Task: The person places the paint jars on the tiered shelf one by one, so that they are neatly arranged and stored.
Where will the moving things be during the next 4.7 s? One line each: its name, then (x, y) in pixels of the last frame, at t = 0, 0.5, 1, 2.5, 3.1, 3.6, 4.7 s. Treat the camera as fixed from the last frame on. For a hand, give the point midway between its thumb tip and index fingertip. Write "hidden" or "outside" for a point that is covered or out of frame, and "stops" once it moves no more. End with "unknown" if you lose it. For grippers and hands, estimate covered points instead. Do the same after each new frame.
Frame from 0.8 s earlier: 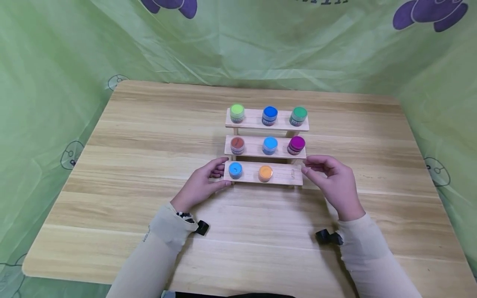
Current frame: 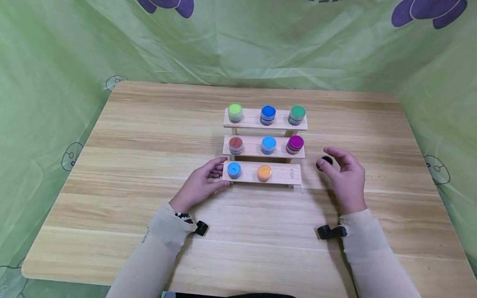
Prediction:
black paint jar: (325, 163) (324, 163) (324, 163) (324, 163) (316, 166) (312, 168) (298, 173)
right hand: (324, 154) (326, 155) (326, 159) (326, 161) (319, 164) (313, 167) (300, 172)

